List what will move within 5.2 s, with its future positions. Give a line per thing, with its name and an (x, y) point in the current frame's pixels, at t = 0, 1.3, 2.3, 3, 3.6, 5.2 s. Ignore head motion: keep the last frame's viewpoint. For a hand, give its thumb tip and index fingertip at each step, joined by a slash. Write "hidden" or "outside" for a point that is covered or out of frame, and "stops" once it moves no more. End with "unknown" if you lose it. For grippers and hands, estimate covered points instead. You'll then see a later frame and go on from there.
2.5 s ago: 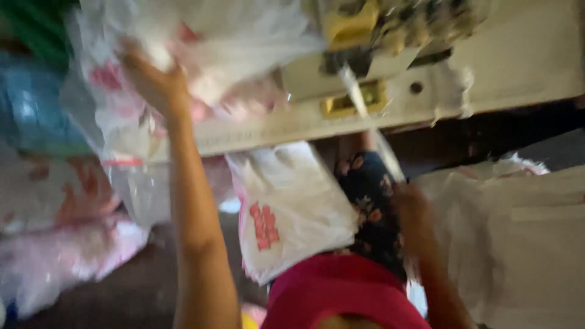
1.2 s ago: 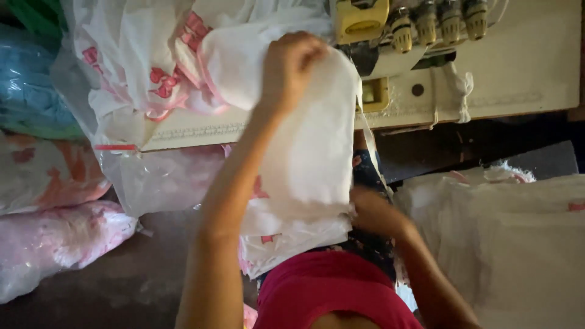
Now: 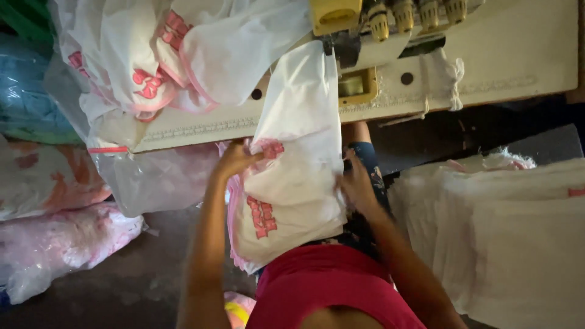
white elastic strip: (336, 114) (337, 85) (343, 93) (337, 92) (333, 102) (335, 97)
white garment with pink print: (297, 128) (257, 81) (267, 74) (257, 76) (248, 29) (212, 44)
white garment with pink print: (288, 219) (288, 219) (288, 219) (288, 219) (288, 219) (236, 159)
left hand: (267, 154)/(254, 156) (152, 55)/(146, 58) (254, 143)/(249, 155) (195, 107)/(196, 116) (222, 38)/(187, 15) (189, 67)/(197, 66)
right hand: (335, 177)/(339, 160) (337, 110)/(333, 102) (343, 129)/(340, 122) (341, 133)/(337, 132) (343, 157)/(336, 160) (305, 214)/(321, 215)

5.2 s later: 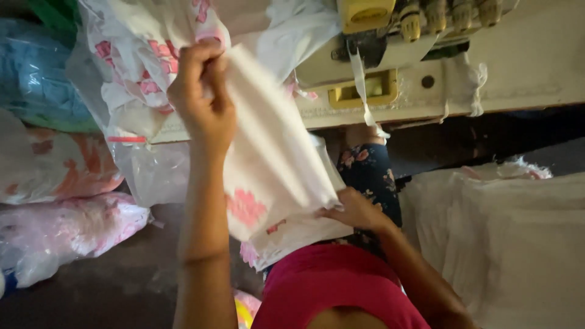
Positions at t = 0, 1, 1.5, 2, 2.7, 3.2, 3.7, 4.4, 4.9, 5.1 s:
white elastic strip: (364, 96) (358, 118) (349, 118) (363, 123) (363, 101) (367, 102) (355, 131) (359, 123) (358, 87) (354, 73)
white garment with pink print: (270, 151) (312, 149) (308, 129) (302, 121) (300, 72) (291, 81) (289, 80) (290, 98) (284, 71) (274, 54)
left hand: (223, 60)/(230, 59) (338, 85)/(341, 65) (261, 153)/(255, 160) (226, 147)/(223, 156) (173, 67)/(167, 55) (280, 143)/(267, 143) (268, 143)/(262, 153) (243, 155)/(242, 167) (209, 88)/(210, 101) (195, 65)/(197, 76)
right hand: (319, 213)/(334, 215) (362, 182)/(353, 185) (346, 177)/(345, 183) (367, 186)/(362, 176) (362, 141)/(357, 142) (352, 136)/(348, 124) (358, 191)/(351, 196) (364, 182)/(358, 178) (358, 112)/(357, 106) (356, 90)/(355, 87)

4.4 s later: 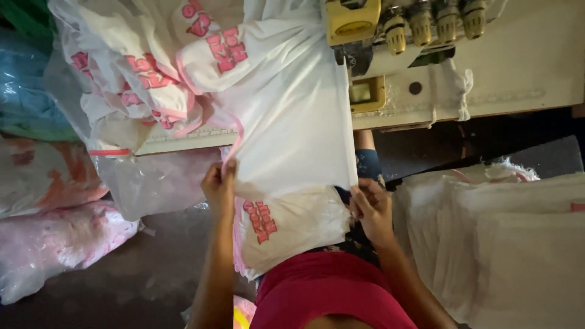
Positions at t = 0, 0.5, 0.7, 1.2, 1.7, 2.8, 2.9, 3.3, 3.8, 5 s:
white elastic strip: (350, 128) (349, 93) (345, 79) (367, 148) (402, 131) (357, 121) (355, 90) (347, 130) (343, 116) (355, 106)
white garment with pink print: (279, 105) (271, 81) (260, 63) (225, 38) (238, 70) stops
white garment with pink print: (291, 224) (291, 224) (291, 224) (291, 224) (277, 207) (301, 153) (300, 162) (308, 158) (303, 134) (262, 90)
pile of white and pink garments: (128, 69) (128, 69) (128, 69) (107, 69) (116, 71) stops
left hand: (233, 162)/(232, 174) (195, 95)/(196, 108) (179, 72)/(181, 83) (250, 74)/(237, 76) (296, 156)/(290, 160) (318, 82)/(322, 78) (328, 94)/(332, 85) (332, 92)/(335, 73) (269, 157)/(256, 158) (164, 69)/(167, 61)
right hand: (356, 188)/(350, 184) (349, 118)/(347, 112) (346, 97)/(345, 93) (390, 238)/(387, 243) (487, 168)/(483, 183) (354, 107)/(354, 101) (364, 85)/(357, 90) (350, 177)/(339, 174) (341, 176)/(348, 164) (348, 125)/(343, 119)

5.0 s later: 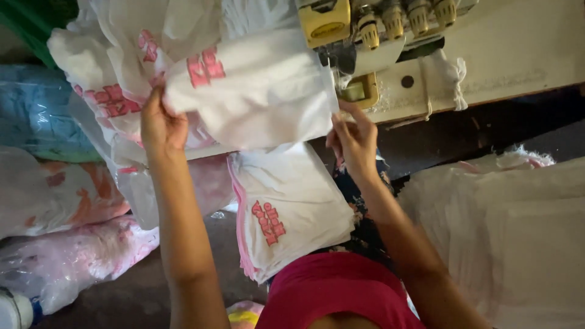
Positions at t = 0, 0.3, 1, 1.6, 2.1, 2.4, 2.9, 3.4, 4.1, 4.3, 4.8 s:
white elastic strip: (333, 93) (341, 133) (339, 116) (325, 75) (352, 134) (360, 113) (377, 130) (329, 113) (335, 101) (335, 120) (337, 113)
white garment with pink print: (256, 91) (267, 93) (279, 106) (253, 76) (221, 37) (219, 62) stops
white garment with pink print: (291, 208) (291, 208) (291, 208) (291, 208) (291, 208) (291, 208) (286, 205) (231, 167) (291, 162) (294, 156) (300, 128)
pile of white and pink garments: (114, 73) (114, 73) (114, 73) (114, 73) (120, 85) stops
left hand: (161, 79)/(163, 72) (209, 153)/(211, 145) (258, 170)/(250, 174) (207, 94)/(197, 101) (222, 69)/(217, 68) (259, 134)/(250, 126) (299, 154)/(305, 153) (189, 84)/(200, 78) (320, 91)/(323, 75) (320, 88)/(320, 69) (268, 161)/(261, 152)
right hand: (336, 116)/(332, 110) (354, 204)/(348, 205) (352, 175)/(345, 183) (333, 98)/(327, 101) (380, 217)/(380, 220) (404, 195)/(405, 206) (402, 161)/(403, 157) (306, 223)/(328, 218) (363, 126)/(350, 145) (347, 177)/(337, 179) (339, 176)/(337, 171)

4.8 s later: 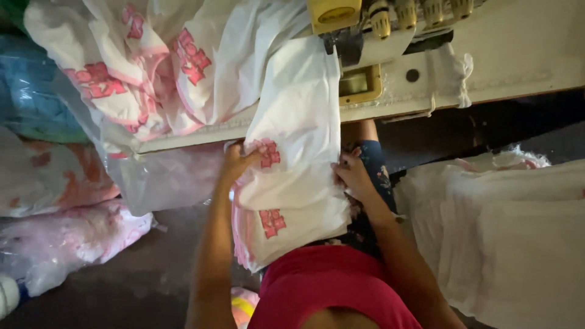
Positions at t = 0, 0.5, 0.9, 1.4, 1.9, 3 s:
white elastic strip: (335, 110) (342, 125) (339, 97) (342, 105) (344, 135) (333, 87)
white garment with pink print: (297, 123) (286, 131) (270, 103) (265, 84) (270, 86) (262, 81)
left hand: (263, 157)/(256, 146) (222, 165)/(218, 167) (189, 115)/(187, 121) (233, 151)/(226, 143) (261, 149)/(254, 149) (188, 94)/(182, 98)
right hand: (334, 174)/(333, 169) (353, 193)/(349, 188) (340, 139)/(336, 130) (350, 147)/(346, 141) (354, 197)/(347, 203) (336, 114)/(327, 117)

